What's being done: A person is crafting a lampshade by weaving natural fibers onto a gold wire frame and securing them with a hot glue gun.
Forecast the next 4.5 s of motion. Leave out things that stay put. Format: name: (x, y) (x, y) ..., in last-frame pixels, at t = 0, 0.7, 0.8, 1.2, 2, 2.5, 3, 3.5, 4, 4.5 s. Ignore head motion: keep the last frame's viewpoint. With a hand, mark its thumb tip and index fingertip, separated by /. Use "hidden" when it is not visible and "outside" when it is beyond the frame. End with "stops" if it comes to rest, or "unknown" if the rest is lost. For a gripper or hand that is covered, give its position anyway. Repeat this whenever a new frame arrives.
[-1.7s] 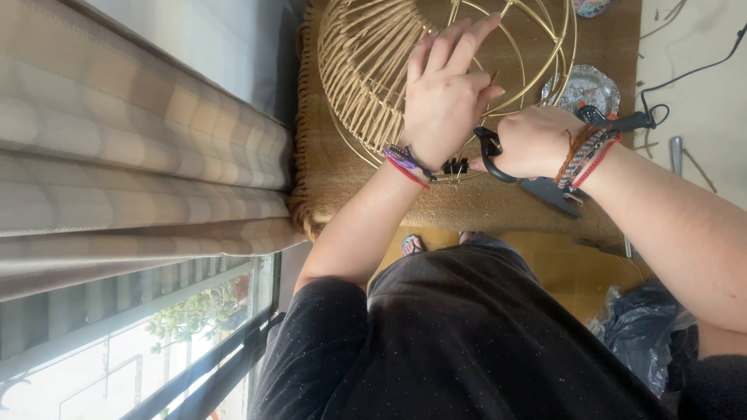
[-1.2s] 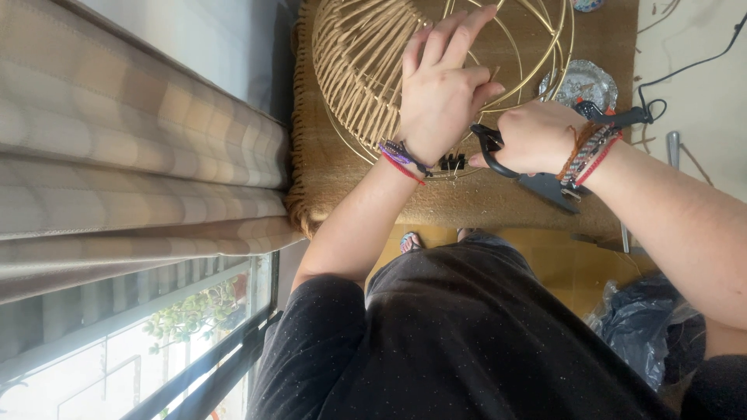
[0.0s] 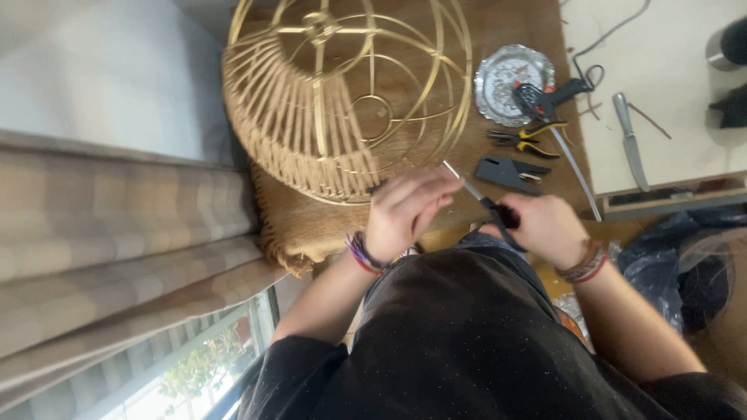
black-handled scissors: (486, 203) (612, 175) (623, 165) (619, 157) (602, 144) stops
short piece of brown paper cord: hidden (607, 111) (611, 106) (600, 111) (653, 129) (608, 166) (562, 169) (592, 167) (624, 170) (616, 183)
left hand: (451, 201)/(459, 187) (602, 136)/(602, 104) (612, 134)/(613, 105) (595, 122)/(592, 112) (645, 123)/(633, 119) (592, 168)/(582, 162) (556, 173)/(529, 141) (597, 177)/(578, 158) (640, 175)/(621, 176) (624, 186)/(612, 188)
right hand: (496, 230)/(501, 213) (609, 194)/(616, 184) (613, 190)/(623, 179) (614, 178)/(629, 168) (658, 143)/(672, 121) (628, 156)/(626, 158) (580, 165)/(576, 169) (600, 164)/(597, 179) (634, 167)/(630, 178) (618, 174)/(615, 202)

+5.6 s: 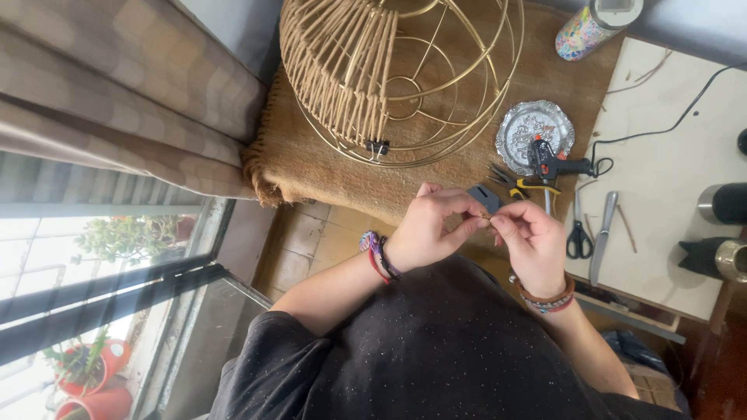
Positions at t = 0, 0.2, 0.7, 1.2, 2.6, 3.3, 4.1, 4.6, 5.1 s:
short piece of brown paper cord: (488, 217) (512, 221) (541, 222) (554, 237) (555, 236) (561, 225) (563, 226) (568, 235) (561, 230)
left hand: (482, 220)/(482, 223) (509, 226)/(505, 231) (541, 227)/(533, 231) (569, 232)/(558, 245) (556, 233)/(542, 252) (572, 243)/(552, 248) (573, 243)/(560, 259) (576, 249)/(556, 249) (570, 228)/(551, 247)
right hand: (497, 214)/(495, 218) (520, 221)/(514, 222) (541, 228)/(549, 227) (553, 234)/(554, 233) (561, 232)/(553, 232) (580, 214)/(575, 214) (566, 206)/(569, 215) (555, 217)/(562, 225) (564, 212)/(563, 223)

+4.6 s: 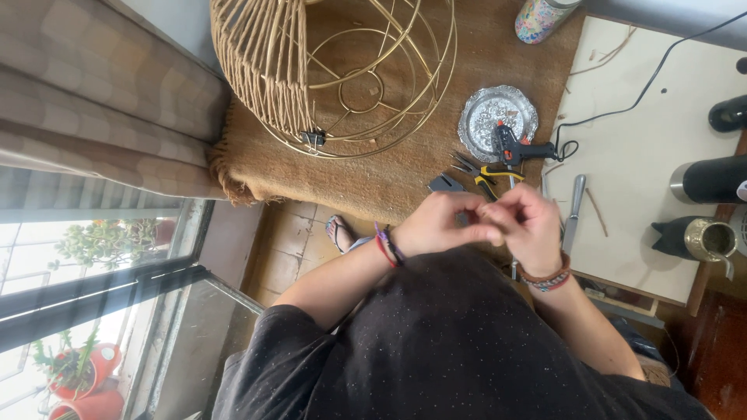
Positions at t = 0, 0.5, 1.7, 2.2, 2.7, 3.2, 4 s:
black-handled scissors: (545, 187) (545, 187) (545, 187) (545, 187) (544, 207) (550, 204) (504, 210)
short piece of brown paper cord: (495, 217) (490, 213) (515, 217) (529, 221) (513, 174) (501, 161) (488, 180)
left hand: (495, 231)/(481, 232) (490, 209)/(477, 231) (522, 232)/(507, 240) (530, 203)/(523, 222) (503, 169)/(503, 166) (504, 162)/(501, 157) (480, 184)/(472, 149)
right hand: (486, 200)/(494, 208) (498, 195)/(498, 207) (518, 196)/(519, 204) (526, 198)/(527, 203) (542, 233)/(554, 224) (544, 229)/(561, 222) (487, 250)/(490, 216)

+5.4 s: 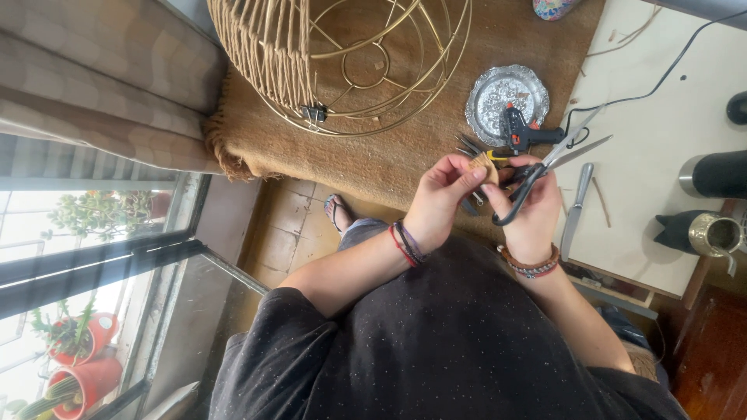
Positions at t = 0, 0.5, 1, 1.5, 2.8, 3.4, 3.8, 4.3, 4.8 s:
black-handled scissors: (544, 167) (566, 156) (553, 153) (561, 143) (494, 190) (506, 187) (498, 206) stops
short piece of brown paper cord: (486, 168) (503, 177) (506, 177) (496, 166) (485, 175) (474, 167) (478, 189) stops
left hand: (482, 169)/(474, 172) (491, 183)/(491, 175) (489, 185)/(498, 175) (485, 169)/(489, 157) (483, 171)/(484, 154) (478, 172)/(469, 125) (476, 194)/(472, 119) stops
right hand: (484, 183)/(513, 161) (510, 178)/(527, 163) (502, 186)/(517, 164) (512, 173)/(519, 158) (466, 216)/(476, 204) (485, 220)/(486, 207) (495, 248)/(492, 223) (489, 244)/(495, 223) (491, 242)/(497, 225)

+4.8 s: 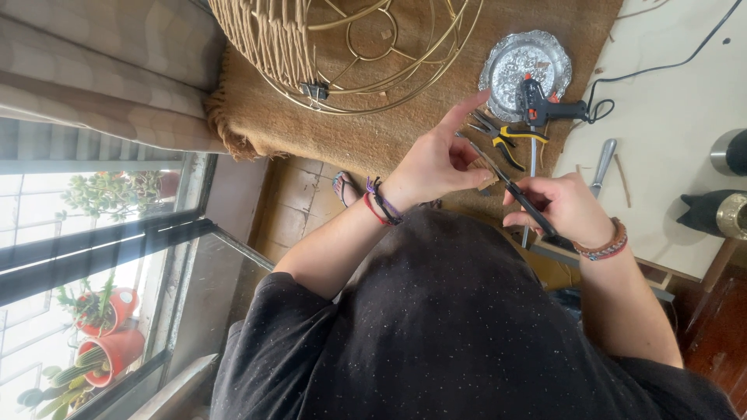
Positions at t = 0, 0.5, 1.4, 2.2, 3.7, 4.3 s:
black-handled scissors: (510, 186) (501, 184) (554, 134) (565, 119) (501, 174) (502, 173)
short piece of brown paper cord: (484, 171) (482, 174) (498, 151) (506, 161) (496, 140) (499, 137)
left hand: (486, 177)/(487, 98) (488, 183)/(491, 104) (490, 158)/(481, 146) (500, 168)/(510, 146) (497, 147)/(497, 129) (497, 149)/(498, 125)
right hand: (503, 225)/(510, 208) (493, 227)/(503, 206) (502, 155)/(524, 135) (515, 152)/(533, 132) (472, 201)/(483, 186) (474, 200)/(479, 192)

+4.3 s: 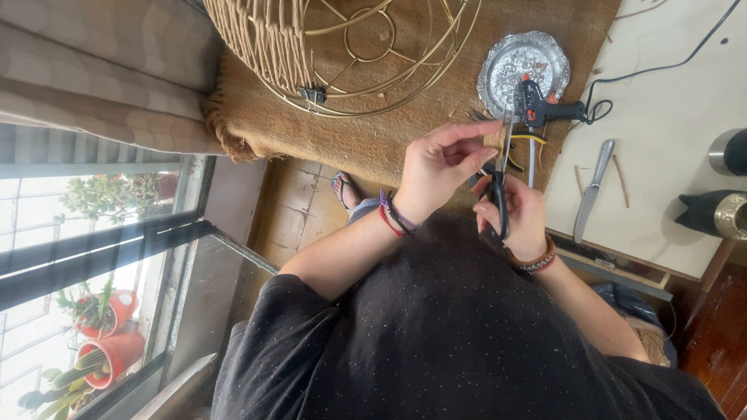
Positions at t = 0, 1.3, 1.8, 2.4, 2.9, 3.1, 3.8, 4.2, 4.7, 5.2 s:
black-handled scissors: (500, 175) (505, 186) (538, 158) (551, 145) (576, 142) (550, 161) (525, 129) (479, 109) (499, 138) (496, 152)
short piece of brown paper cord: (496, 139) (489, 169) (483, 163) (494, 172) (525, 162) (513, 177) (491, 154) (456, 130) stops
left hand: (494, 151)/(495, 128) (485, 174)/(482, 107) (478, 153)/(472, 111) (487, 162)/(486, 129) (460, 138)/(462, 129) (471, 155)/(467, 137) (444, 126)/(447, 117) (428, 157)/(426, 159) (433, 167)/(433, 159) (412, 123)/(409, 111)
right hand: (472, 202)/(477, 193) (492, 225)/(501, 210) (497, 197)/(503, 165) (502, 174)/(514, 156) (533, 163)/(547, 151) (518, 175)/(530, 166) (497, 152)/(508, 142) (462, 129)/(469, 118) (490, 167)/(501, 150) (496, 179)/(505, 160)

